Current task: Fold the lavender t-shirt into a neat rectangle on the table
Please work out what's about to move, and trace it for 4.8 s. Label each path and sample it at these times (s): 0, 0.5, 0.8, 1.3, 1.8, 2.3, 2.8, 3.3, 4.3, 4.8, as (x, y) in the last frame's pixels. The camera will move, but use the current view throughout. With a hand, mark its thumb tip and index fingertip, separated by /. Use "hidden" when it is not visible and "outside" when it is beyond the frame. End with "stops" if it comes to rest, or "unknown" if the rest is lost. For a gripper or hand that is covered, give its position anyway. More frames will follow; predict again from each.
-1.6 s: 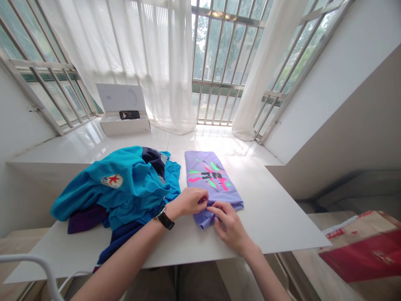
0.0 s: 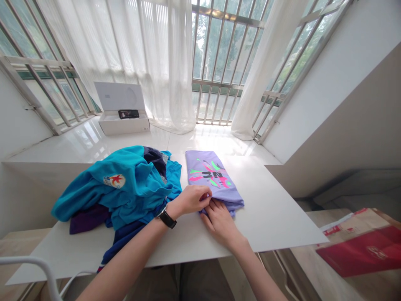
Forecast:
left hand: (208, 198)/(210, 199) (206, 205)/(208, 206) (207, 198)/(208, 198) (202, 203)/(206, 199) (201, 210)/(204, 209) (199, 209)/(203, 208) (222, 205)/(221, 201) (224, 205)/(220, 202) (219, 207)/(219, 206) (219, 210)/(215, 209)
right hand: (203, 213)/(199, 204) (221, 213)/(214, 208) (204, 207)/(203, 204) (208, 199)/(208, 202) (218, 203)/(218, 201) (231, 203)/(230, 200) (227, 188)/(224, 187) (230, 190)/(228, 190) (235, 206)/(231, 204) (235, 208)/(233, 207)

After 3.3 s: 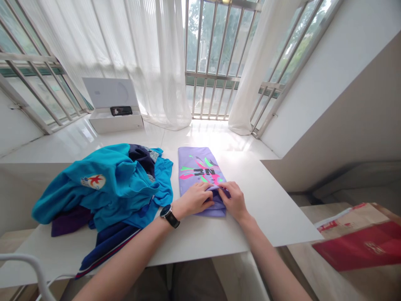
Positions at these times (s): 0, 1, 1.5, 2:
left hand: (214, 203)/(210, 201) (209, 206)/(209, 204) (208, 209)/(205, 207) (204, 198)/(208, 197)
right hand: (221, 188)/(218, 188) (226, 204)/(222, 203) (226, 207)/(223, 205) (217, 219)/(212, 209)

